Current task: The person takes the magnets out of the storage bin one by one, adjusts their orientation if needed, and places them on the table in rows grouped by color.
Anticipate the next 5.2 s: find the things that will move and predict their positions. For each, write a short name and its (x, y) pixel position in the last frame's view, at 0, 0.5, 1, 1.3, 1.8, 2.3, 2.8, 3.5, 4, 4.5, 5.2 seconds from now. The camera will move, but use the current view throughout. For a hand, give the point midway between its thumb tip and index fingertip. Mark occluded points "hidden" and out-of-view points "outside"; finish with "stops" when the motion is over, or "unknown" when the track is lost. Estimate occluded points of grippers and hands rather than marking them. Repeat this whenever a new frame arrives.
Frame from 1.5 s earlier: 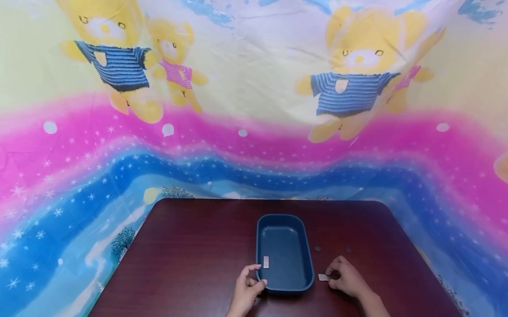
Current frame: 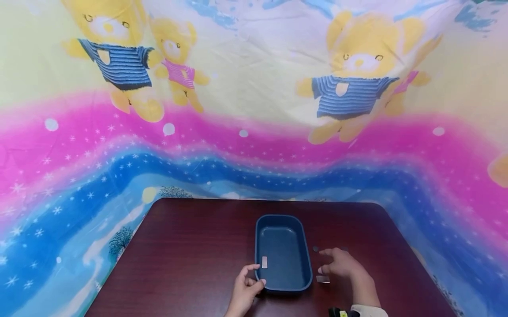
small silver rectangular magnet: (264, 262) (264, 262) (264, 262) (264, 262) (264, 262) (264, 262) (265, 262) (267, 262) (267, 261) (271, 258) (272, 255)
right hand: (322, 264) (309, 256) (290, 254) (287, 255) (275, 255) (270, 263) (269, 264) (270, 264) (274, 265) (276, 261) (275, 258)

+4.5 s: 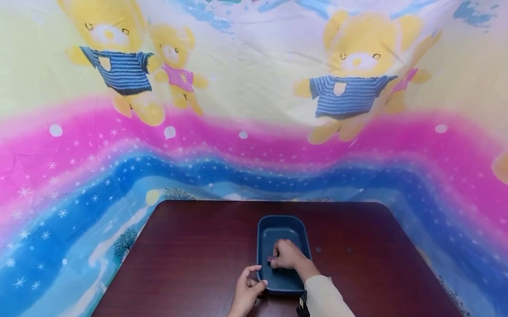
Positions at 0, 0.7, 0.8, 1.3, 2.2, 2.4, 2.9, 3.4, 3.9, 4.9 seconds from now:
small silver rectangular magnet: (271, 259) (273, 256) (273, 256) (284, 262) (314, 271) (320, 270) (337, 271) (360, 277) (363, 283) (361, 285)
right hand: (277, 261) (276, 259) (277, 260) (288, 266) (319, 275) (325, 275) (342, 275) (365, 282) (369, 289) (367, 289)

